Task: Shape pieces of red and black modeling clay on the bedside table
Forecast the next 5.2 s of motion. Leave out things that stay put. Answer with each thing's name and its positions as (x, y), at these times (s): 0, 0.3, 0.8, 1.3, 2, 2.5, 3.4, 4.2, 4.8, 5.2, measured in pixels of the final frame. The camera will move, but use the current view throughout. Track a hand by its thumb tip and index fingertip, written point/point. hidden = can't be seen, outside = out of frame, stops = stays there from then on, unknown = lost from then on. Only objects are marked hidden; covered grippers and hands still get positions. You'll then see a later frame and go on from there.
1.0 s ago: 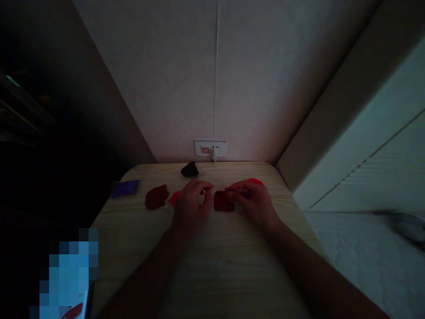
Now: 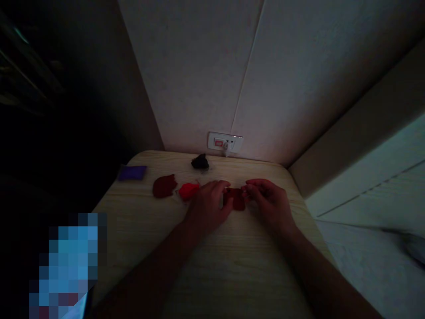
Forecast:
dark red square clay slab: (235, 198) (235, 198) (235, 198) (235, 198) (234, 198) (235, 192) (232, 190) stops
right hand: (246, 185)/(246, 185) (245, 187)/(245, 192) (241, 192)/(243, 190) (244, 188)/(246, 191) (241, 190)/(241, 194) (251, 185)/(251, 185) (245, 191)/(250, 187) (244, 191)/(243, 190) (242, 194)/(244, 190) (243, 190)/(242, 193)

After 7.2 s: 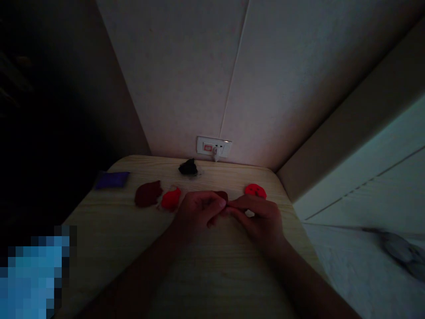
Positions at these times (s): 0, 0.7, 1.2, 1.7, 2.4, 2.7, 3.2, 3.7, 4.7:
left hand: (227, 200)/(226, 211) (227, 199)/(226, 207) (227, 200)/(225, 204) (228, 200)/(224, 208) (228, 200)/(224, 207) (228, 201)/(225, 206) (228, 202)/(225, 207) (206, 188)/(210, 193) (215, 205)/(215, 189)
right hand: (227, 209)/(226, 208) (230, 207)/(226, 205) (230, 206)/(225, 202) (228, 209)/(223, 205) (229, 208)/(224, 203) (228, 208)/(226, 203) (230, 209)/(226, 205) (233, 202)/(231, 200) (228, 201)/(228, 201)

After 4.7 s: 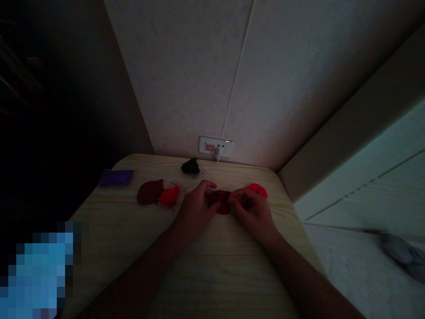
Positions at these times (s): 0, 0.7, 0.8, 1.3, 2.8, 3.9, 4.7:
left hand: (217, 204)/(217, 188) (226, 204)/(227, 196) (226, 205)/(227, 196) (227, 205)/(228, 197) (228, 207)/(229, 200) (228, 206)/(230, 200) (224, 200)/(228, 201)

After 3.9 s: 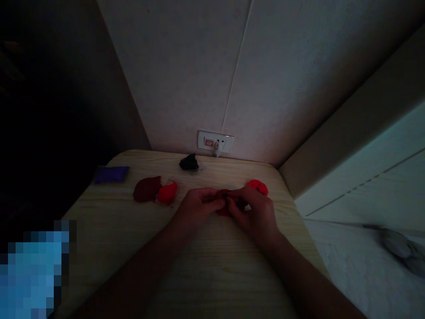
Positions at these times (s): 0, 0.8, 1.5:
left hand: (228, 202)/(230, 197) (224, 196)/(228, 198) (222, 192)/(227, 195)

